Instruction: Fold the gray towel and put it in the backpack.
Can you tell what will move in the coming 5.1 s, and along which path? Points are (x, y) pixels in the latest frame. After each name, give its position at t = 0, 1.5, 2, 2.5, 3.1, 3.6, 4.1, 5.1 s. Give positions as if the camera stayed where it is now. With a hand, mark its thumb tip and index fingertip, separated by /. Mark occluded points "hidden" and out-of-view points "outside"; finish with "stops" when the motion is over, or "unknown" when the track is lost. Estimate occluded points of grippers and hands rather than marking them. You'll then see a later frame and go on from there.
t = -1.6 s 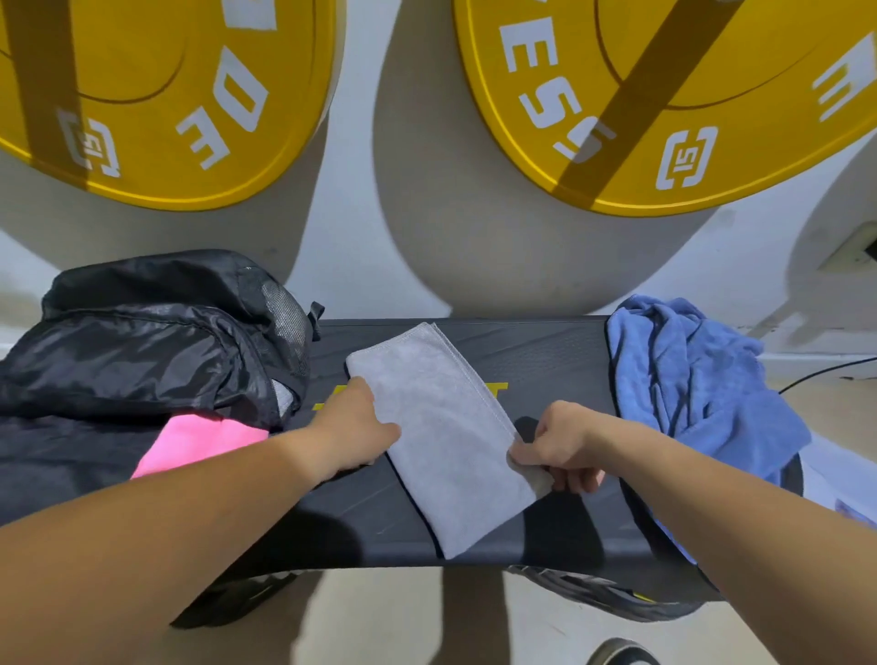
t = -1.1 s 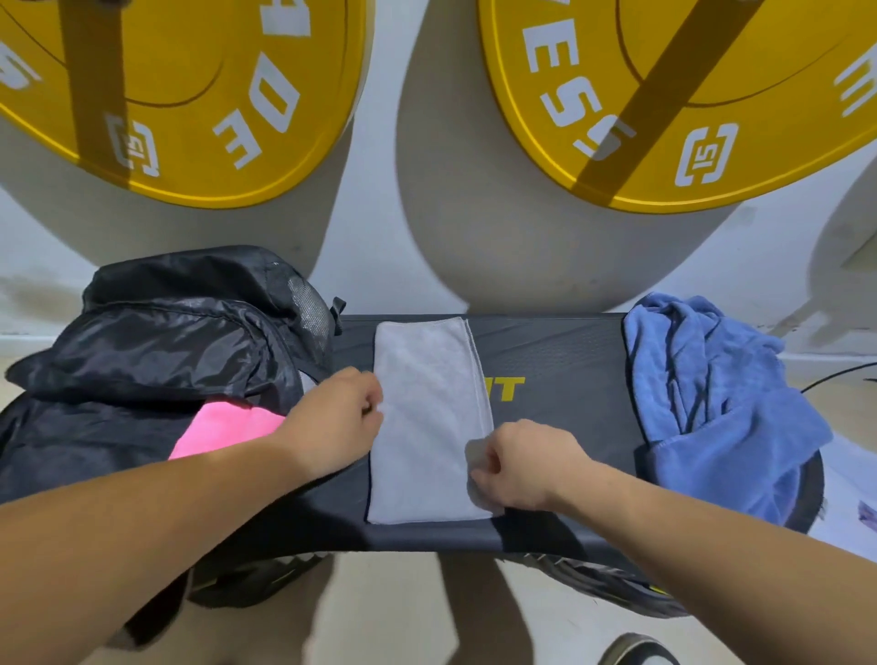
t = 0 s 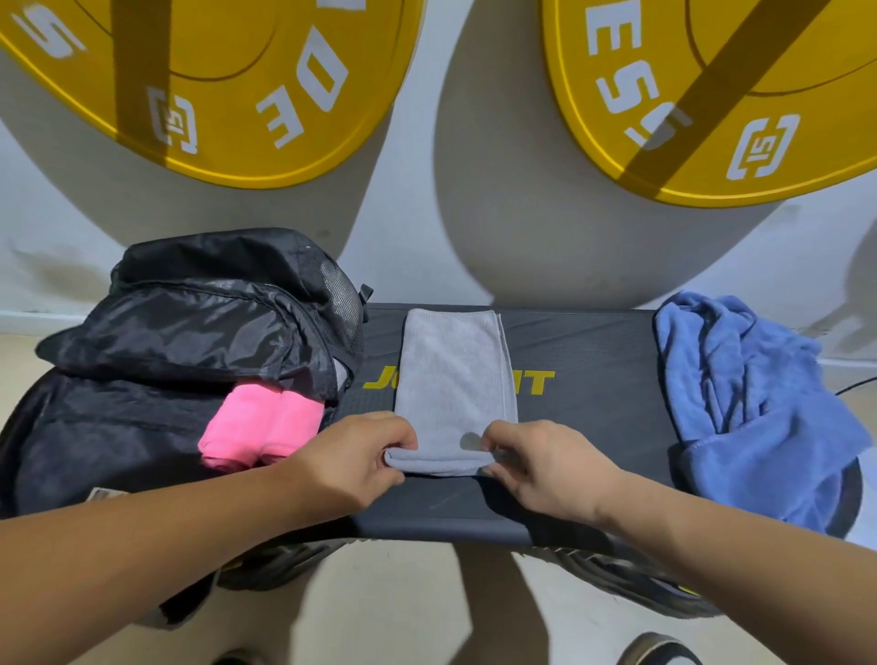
left hand: (403, 476)/(408, 462) (395, 502)/(421, 494) (411, 462)/(419, 458) (403, 459)/(408, 463) (402, 459)/(416, 451) (388, 474)/(404, 479) (399, 466)/(414, 453) (395, 460)/(410, 445)
right hand: (487, 462)/(490, 445) (482, 525)/(482, 504) (496, 459)/(492, 470) (501, 481)/(492, 472) (491, 453)/(490, 440) (488, 451)/(493, 448) (484, 465)/(483, 448) (485, 462)/(499, 437)

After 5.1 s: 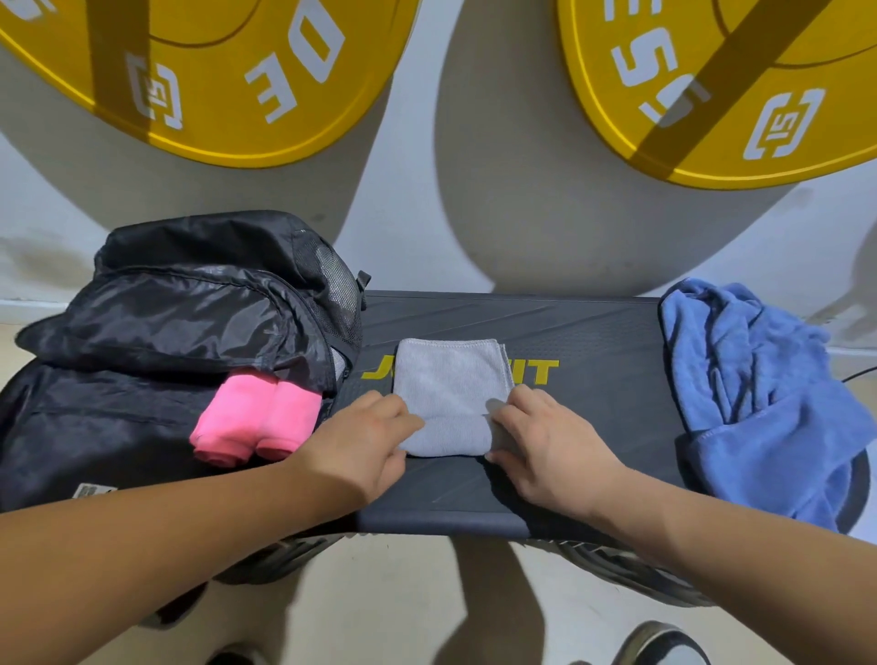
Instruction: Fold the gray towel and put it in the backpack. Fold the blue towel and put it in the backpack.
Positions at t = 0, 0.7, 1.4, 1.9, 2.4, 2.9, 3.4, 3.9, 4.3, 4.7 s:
gray towel: (451, 399) (446, 420) (441, 430) (449, 412) (459, 337) (295, 370) (174, 433) (224, 395) (207, 398) (189, 401)
black and gray backpack: (181, 370) (181, 370) (181, 370) (181, 370) (181, 370) (181, 370) (211, 387) (223, 389) (201, 385) (181, 366)
left hand: (397, 453)/(412, 437) (398, 478)/(414, 451) (389, 422)/(398, 415) (415, 439)/(414, 405) (444, 363)/(423, 358) (245, 369)/(241, 367) (128, 431)/(111, 429) (179, 366)/(182, 363) (166, 372)/(172, 350) (525, 347)/(544, 350)
right hand: (490, 455)/(503, 429) (492, 421)/(498, 424) (488, 409)/(481, 411) (488, 372)/(527, 388) (445, 323)/(459, 336) (245, 334)/(301, 354) (248, 369)/(259, 344) (244, 343)/(259, 338) (259, 344)/(278, 346) (587, 345)/(591, 349)

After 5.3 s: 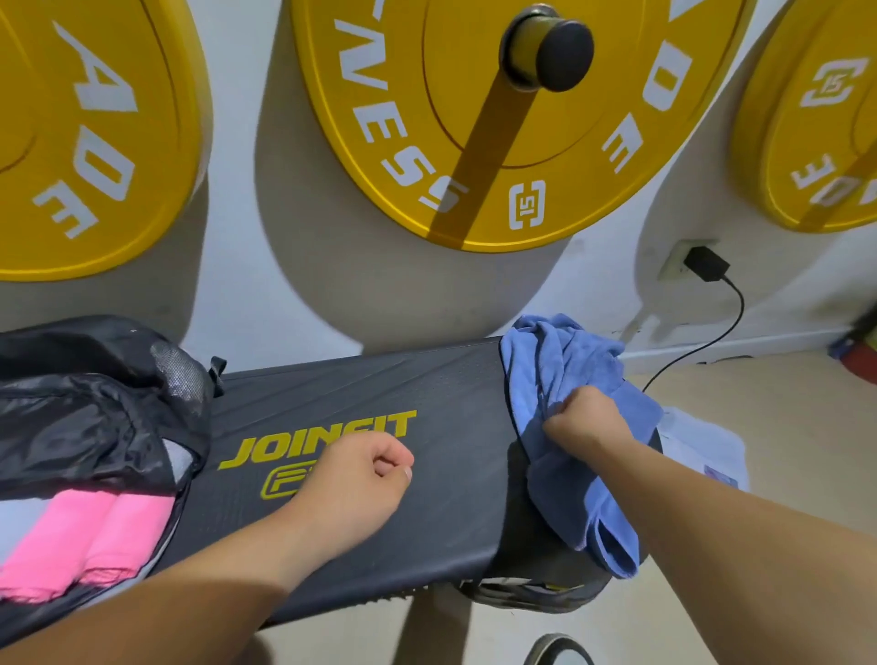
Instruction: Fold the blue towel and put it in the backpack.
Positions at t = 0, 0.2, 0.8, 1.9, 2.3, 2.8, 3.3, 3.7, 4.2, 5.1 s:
blue towel: (589, 452) (542, 425) (348, 454) hidden (175, 600) (161, 647) (230, 573) outside (167, 540) (92, 641)
left hand: (401, 469)/(409, 476) (399, 467)/(408, 472) (340, 442)/(321, 445) (208, 432)/(254, 422) (239, 412)/(241, 438) (274, 495)/(224, 509) (209, 447)/(211, 471) (266, 437)/(288, 429) (156, 402)/(169, 410) (253, 406)/(271, 420)
right hand: (563, 424)/(572, 423) (512, 364)/(528, 383) (416, 439)/(401, 431) (307, 393)/(326, 398) (375, 399)/(397, 400) (341, 398)/(367, 414) (438, 360)/(441, 369) (267, 421)/(277, 430) (371, 411)/(398, 423) (353, 418)/(341, 420)

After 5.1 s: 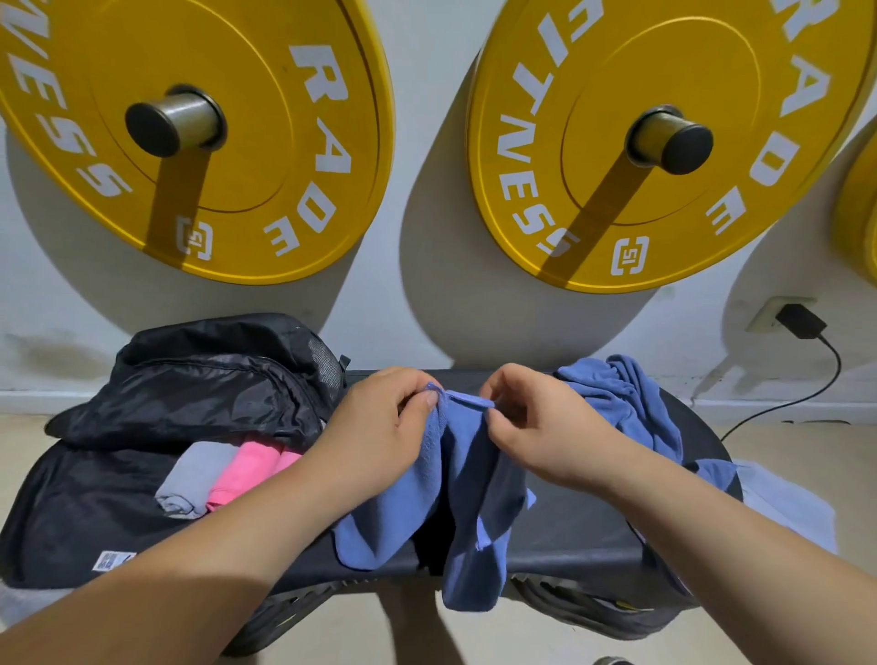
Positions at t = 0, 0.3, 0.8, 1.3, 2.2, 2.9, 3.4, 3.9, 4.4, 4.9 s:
blue towel: (445, 487) (430, 462) (454, 479) (450, 494) (441, 464) (433, 444) (450, 439) (471, 343) (455, 478) (451, 506)
left hand: (426, 392)/(437, 405) (341, 364)/(345, 383) (440, 392)/(407, 428) (450, 402)/(440, 433) (431, 367)/(448, 377) (318, 343)/(333, 348) (332, 341)/(330, 356) (333, 340)/(341, 339) (332, 493)/(331, 502) (342, 450)/(343, 457)
right hand: (496, 412)/(488, 412) (522, 407)/(519, 420) (464, 370)/(480, 392) (465, 394)/(464, 417) (458, 435)/(444, 417) (556, 375)/(553, 389) (593, 338)/(592, 351) (612, 328)/(605, 336) (579, 516)/(586, 530) (559, 459)/(567, 473)

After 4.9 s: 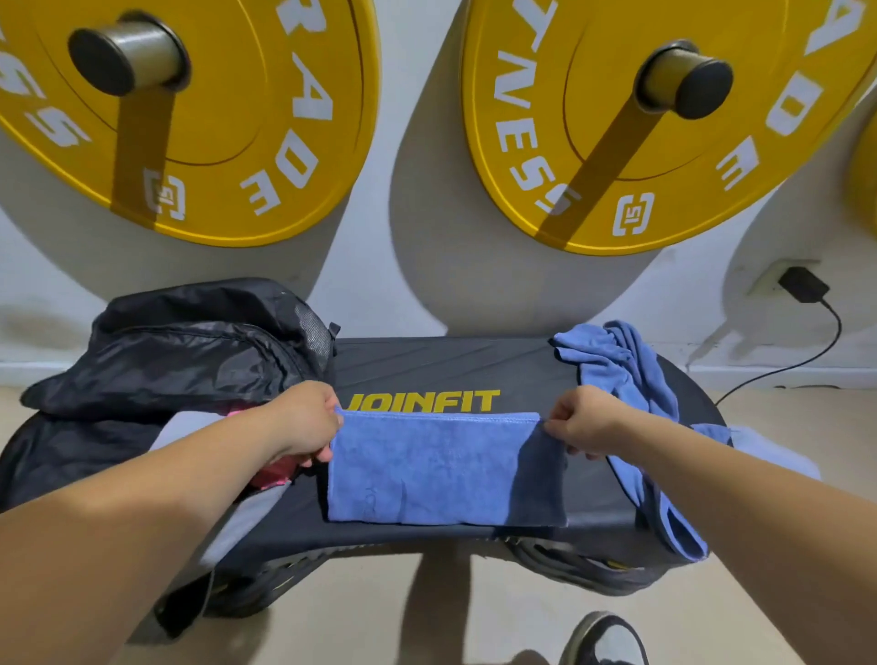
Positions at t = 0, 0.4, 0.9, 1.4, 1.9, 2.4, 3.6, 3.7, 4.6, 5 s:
blue towel: (444, 469) (443, 460) (445, 463) (450, 418) (451, 418) (445, 424) (429, 429) stops
left hand: (333, 415)/(334, 422) (343, 425)/(345, 424) (359, 433)/(353, 427) (396, 327)/(403, 324) (459, 462)/(446, 444) (407, 491)/(410, 485) (384, 491)/(385, 490) (382, 486)/(383, 487) (385, 493)/(397, 491) (380, 474)/(378, 470)
right hand: (553, 422)/(560, 436) (527, 411)/(533, 418) (517, 418)/(527, 415) (517, 451)/(523, 457) (506, 476)/(517, 490) (496, 476)/(494, 463) (471, 489)/(470, 487) (476, 485)/(476, 492) (466, 509)/(473, 501) (456, 464)/(473, 466)

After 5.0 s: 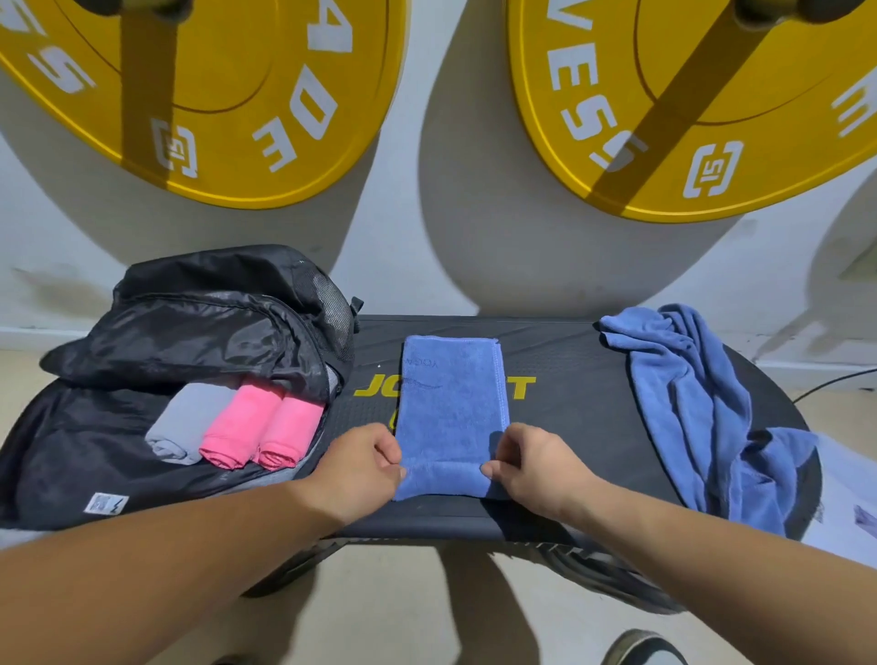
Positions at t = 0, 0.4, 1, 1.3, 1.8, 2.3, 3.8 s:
blue towel: (451, 418) (451, 413) (446, 419) (446, 414) (447, 407) (442, 427) (432, 416)
left hand: (397, 467)/(395, 463) (406, 498)/(409, 490) (405, 465)/(413, 469) (407, 449)/(396, 437) (400, 462)/(408, 458) (399, 455)/(387, 439) (414, 442)/(417, 426)
right hand: (484, 461)/(504, 465) (499, 515)/(498, 501) (476, 460)/(471, 458) (486, 436)/(485, 439) (488, 467)/(496, 455) (481, 433)/(507, 450) (443, 438)/(459, 410)

